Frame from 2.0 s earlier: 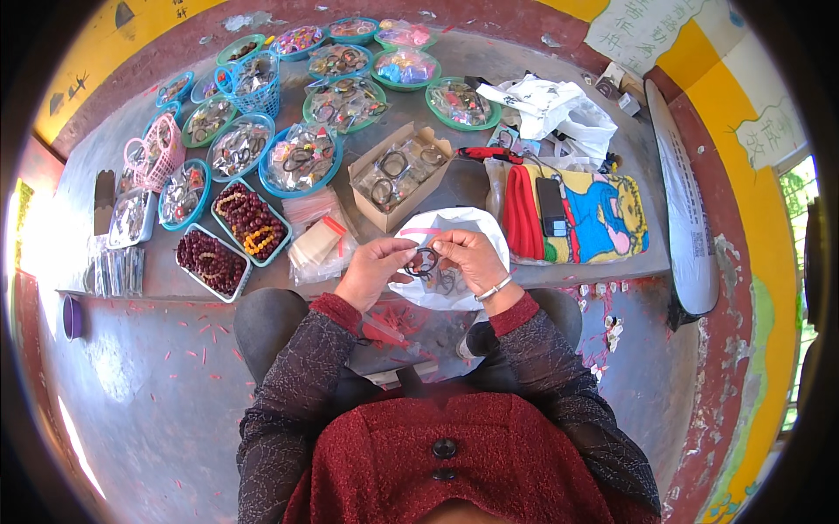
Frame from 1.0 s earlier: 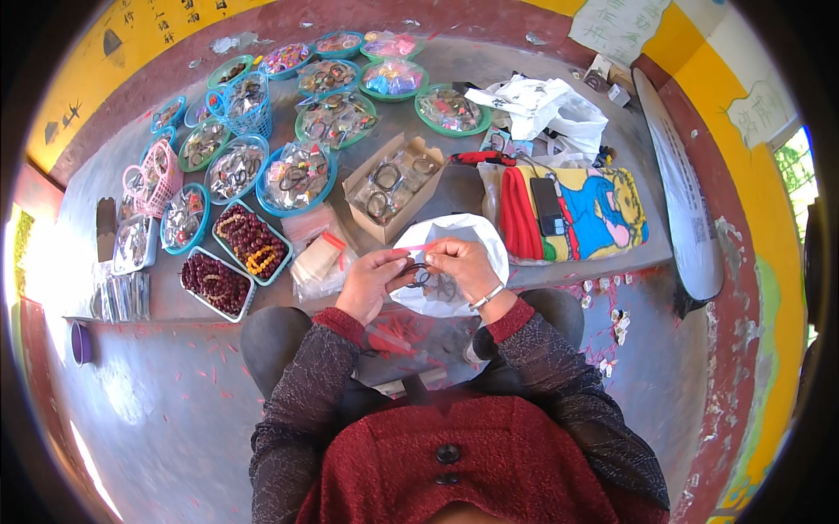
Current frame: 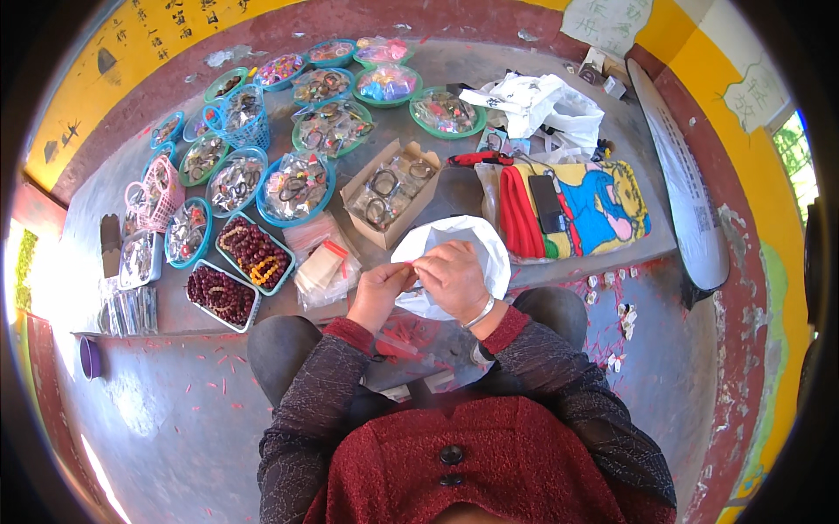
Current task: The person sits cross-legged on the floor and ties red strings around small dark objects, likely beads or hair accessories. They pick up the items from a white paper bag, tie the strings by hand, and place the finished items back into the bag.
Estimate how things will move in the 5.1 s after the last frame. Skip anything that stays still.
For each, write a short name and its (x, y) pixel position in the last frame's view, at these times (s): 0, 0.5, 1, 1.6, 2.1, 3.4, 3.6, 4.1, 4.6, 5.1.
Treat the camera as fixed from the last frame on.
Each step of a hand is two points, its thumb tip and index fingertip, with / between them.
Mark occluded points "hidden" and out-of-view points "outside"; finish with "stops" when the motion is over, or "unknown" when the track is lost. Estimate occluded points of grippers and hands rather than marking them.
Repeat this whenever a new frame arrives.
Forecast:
clear packet of dark hair ties: (413, 282) hidden hidden hidden hidden (406, 285) (423, 290) (428, 294) (413, 294) (424, 303)
left hand: (405, 271)/(413, 267) (412, 282)/(419, 273) (416, 288)/(425, 277) (415, 291)/(424, 285) (416, 285)/(422, 277) (392, 268)/(403, 268) (396, 272)/(407, 272) (404, 280)/(417, 280) (388, 282)/(402, 279) (406, 289)/(414, 284)
right hand: (424, 269)/(422, 266) (424, 279)/(424, 276) (421, 279)/(426, 279) (421, 286)/(425, 284) (424, 279)/(427, 277) (602, 275)/(601, 272) (606, 353)/(610, 348) (625, 289)/(622, 288) (424, 287)/(421, 279) (431, 288)/(427, 285)

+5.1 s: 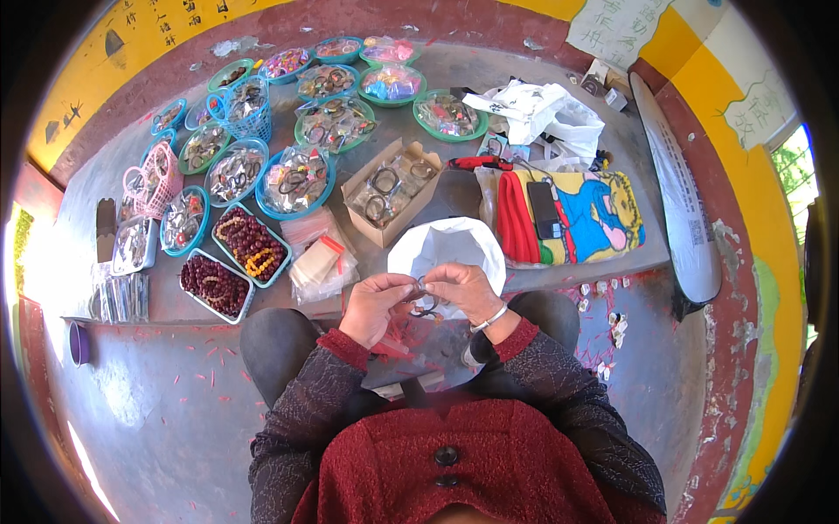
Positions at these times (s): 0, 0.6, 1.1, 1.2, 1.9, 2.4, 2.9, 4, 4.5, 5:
clear packet of dark hair ties: (421, 301) (423, 304) (424, 302) (425, 302) (423, 303) (426, 301) (423, 296) (386, 219) (377, 200) (377, 200)
left hand: (403, 286)/(411, 281) (406, 288)/(414, 283) (398, 282)/(411, 277) (404, 283)/(414, 280) (414, 292)/(419, 294) (412, 290)/(419, 291) (408, 286)/(414, 284) (360, 221)/(363, 217) (369, 275)/(375, 276) (327, 284)/(320, 280)
right hand: (428, 286)/(425, 283) (432, 289)/(422, 282) (438, 287)/(428, 287) (437, 288)/(427, 288) (426, 289)/(425, 287) (435, 286)/(435, 287) (441, 278)/(437, 275) (444, 275)/(440, 276) (440, 279)/(435, 283) (447, 284)/(443, 285)

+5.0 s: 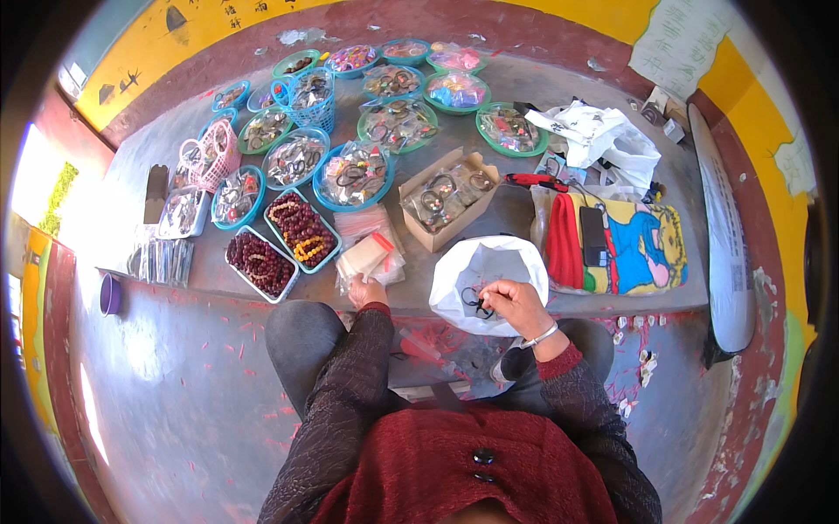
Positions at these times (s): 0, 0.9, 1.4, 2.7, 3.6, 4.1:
clear packet with red seal strip: hidden hidden hidden hidden (452, 262) (455, 279)
left hand: (367, 280)/(360, 275) (374, 276)/(367, 262) (367, 271)/(366, 268) (368, 265)/(365, 267) (436, 288)/(447, 283) (448, 298)/(458, 291)

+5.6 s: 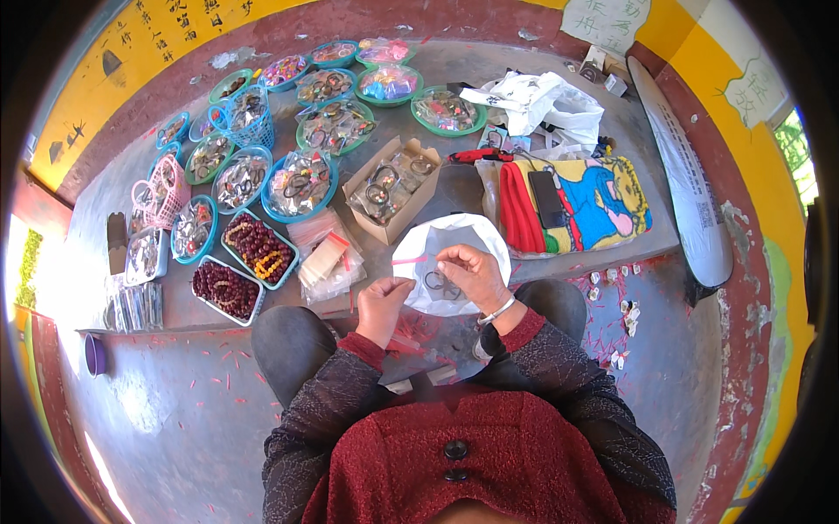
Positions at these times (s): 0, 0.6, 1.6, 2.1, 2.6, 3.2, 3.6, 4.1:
clear packet with red seal strip: (414, 276) (423, 286) (421, 284) (425, 285) (423, 291) (432, 301) (427, 305) (419, 297)
left hand: (410, 285)/(410, 284) (415, 291)/(413, 287) (408, 293)/(415, 282) (416, 294)/(418, 279) (419, 296)/(419, 282) (425, 305)/(432, 302) (429, 306)/(428, 301) (417, 299)/(416, 292)
right hand: (440, 267)/(438, 261) (430, 295)/(426, 279) (439, 274)/(432, 278) (439, 273)/(435, 277) (443, 292)/(442, 286) (441, 302)/(448, 294) (437, 304)/(442, 301) (429, 297)/(434, 291)

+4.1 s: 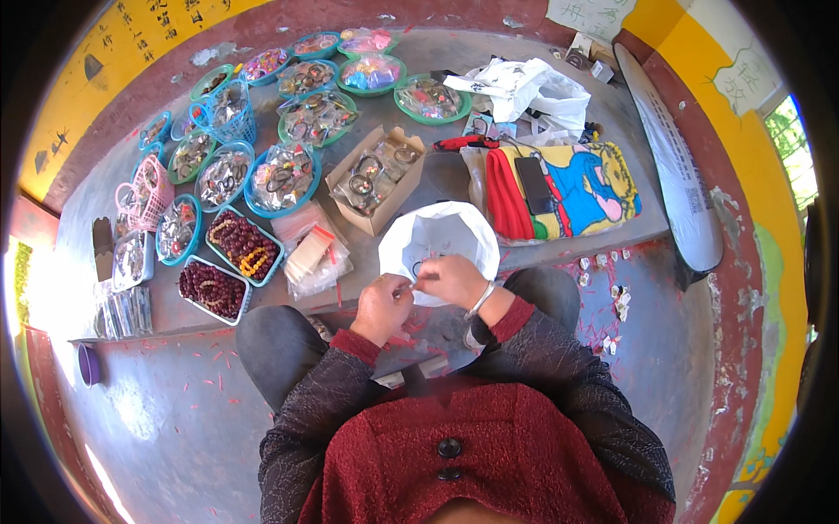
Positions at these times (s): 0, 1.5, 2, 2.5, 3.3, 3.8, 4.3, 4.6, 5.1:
clear packet with red seal strip: (408, 288) (383, 269) (388, 269) (389, 272) (387, 271) (385, 274) (384, 269) (393, 274) (392, 278)
single black hair tie: hidden (414, 250) (439, 240) (422, 231) (432, 249) (430, 241) stops
tangled bunch of black hair ties: (421, 267) (421, 267) (421, 267) (421, 267) (421, 267) (421, 267) (417, 253) (418, 253) (400, 258)
left hand: (406, 291)/(405, 283) (376, 268)/(376, 266) (380, 268)/(380, 268) (382, 273)/(383, 274) (378, 270)/(378, 269) (377, 273)/(376, 272) (375, 269)/(375, 270) (387, 276)/(388, 278) (392, 273)/(390, 275)
right hand: (418, 288)/(423, 281) (434, 246)/(427, 243) (453, 222)/(444, 228) (444, 220)/(434, 223) (437, 244)/(442, 243) (425, 282)/(431, 277) (426, 247)/(429, 248) (430, 247)/(428, 245) (410, 259)/(408, 262)

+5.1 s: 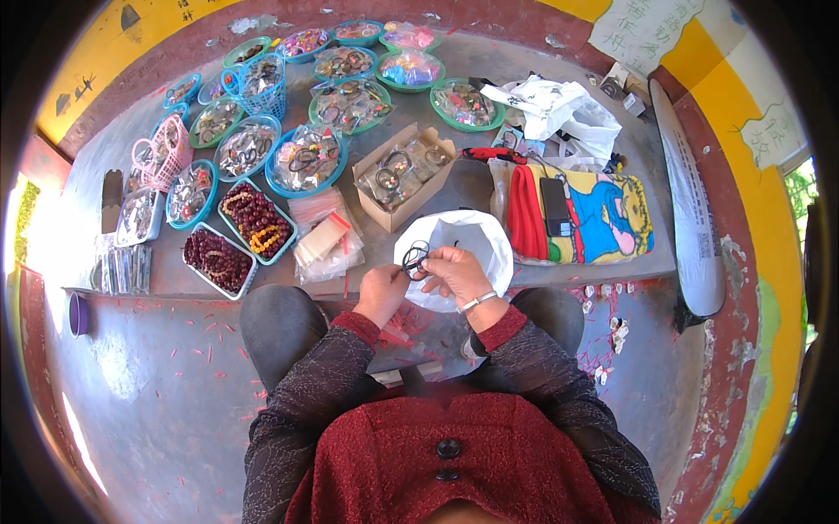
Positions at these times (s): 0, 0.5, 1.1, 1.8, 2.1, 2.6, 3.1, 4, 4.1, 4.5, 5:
tangled bunch of black hair ties: (416, 259) (417, 263) (419, 262) (421, 262) (424, 264) (422, 266) (428, 276) (422, 267) stops
left hand: (405, 272)/(401, 274) (403, 269)/(400, 272) (406, 271)/(406, 266) (407, 272)/(415, 274) (408, 275)/(412, 270) (418, 289)/(419, 286) (415, 287)/(417, 281) (413, 278)/(418, 280) stops
right hand: (426, 262)/(424, 264) (424, 272)/(426, 265) (424, 273)/(430, 257) (473, 234)/(469, 228) (433, 255)/(438, 250) (424, 284)/(425, 280) (427, 271)/(428, 263) (434, 281)/(425, 273) stops

